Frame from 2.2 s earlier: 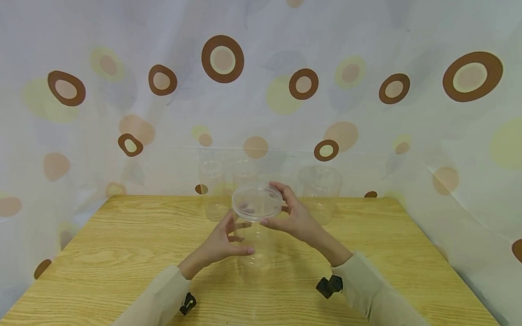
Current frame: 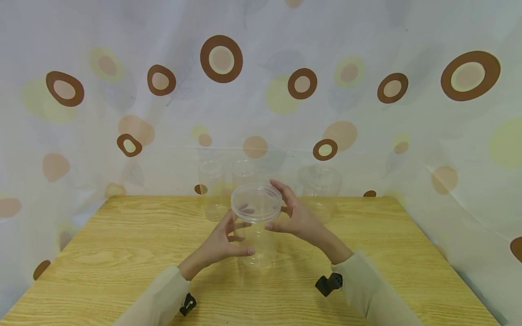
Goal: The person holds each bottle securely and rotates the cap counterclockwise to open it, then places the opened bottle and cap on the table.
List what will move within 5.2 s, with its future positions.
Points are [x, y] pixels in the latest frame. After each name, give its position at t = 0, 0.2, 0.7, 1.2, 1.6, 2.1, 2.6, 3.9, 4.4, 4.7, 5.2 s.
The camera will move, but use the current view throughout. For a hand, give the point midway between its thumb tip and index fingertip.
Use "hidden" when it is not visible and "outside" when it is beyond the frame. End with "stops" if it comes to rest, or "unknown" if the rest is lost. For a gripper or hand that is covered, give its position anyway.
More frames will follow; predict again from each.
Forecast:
wide clear plastic jar: [256, 235] [256, 234] [255, 236] [256, 237] [255, 235] [256, 237] [256, 238] [256, 238] [255, 237] [248, 235] [224, 229]
wide translucent round lid: [256, 203] [256, 202] [256, 204] [256, 204] [256, 203] [257, 204] [259, 206] [259, 206] [262, 198] [274, 192] [299, 198]
left hand: [256, 222] [256, 222] [255, 222] [256, 223] [256, 222] [256, 223] [257, 225] [257, 225] [256, 226] [249, 227] [226, 221]
right hand: [272, 201] [272, 201] [270, 200] [275, 199] [274, 199] [271, 199] [274, 199] [272, 199] [277, 193] [287, 189] [309, 192]

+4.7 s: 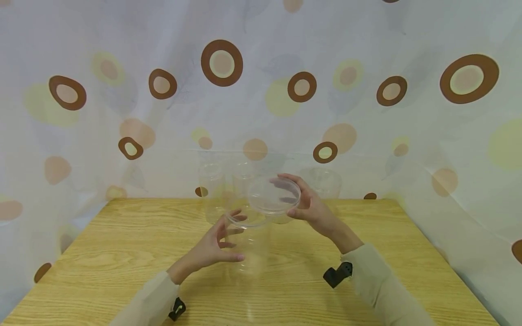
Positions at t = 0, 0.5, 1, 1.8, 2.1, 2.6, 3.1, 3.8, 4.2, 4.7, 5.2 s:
wide clear plastic jar: [248, 237] [224, 231] [195, 225] [166, 217] [162, 218] [157, 218] stops
wide translucent round lid: [274, 195] [299, 201] [327, 209] [357, 224] [365, 232] [366, 238] [367, 242] stops
left hand: [249, 229] [226, 223] [199, 218] [169, 211] [166, 214] [163, 217] [159, 217] [156, 214] [149, 203] [154, 184] [190, 181]
right hand: [287, 191] [309, 194] [335, 204] [356, 214] [358, 222] [354, 229] [354, 236] [356, 231] [360, 210] [355, 184] [328, 174]

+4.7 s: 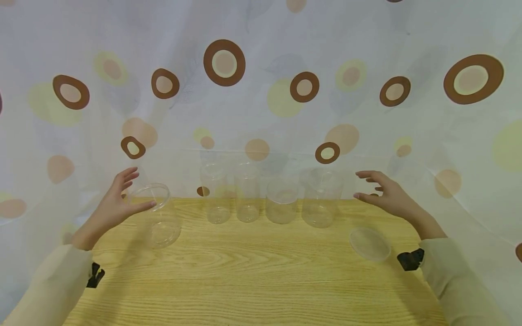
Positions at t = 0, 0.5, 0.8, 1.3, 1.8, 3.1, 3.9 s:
left hand: [156, 184] [192, 181] [210, 187] [236, 201] [246, 200] [249, 192] [252, 191]
right hand: [358, 185] [330, 174] [311, 175] [286, 177] [273, 173] [259, 168] [261, 168]

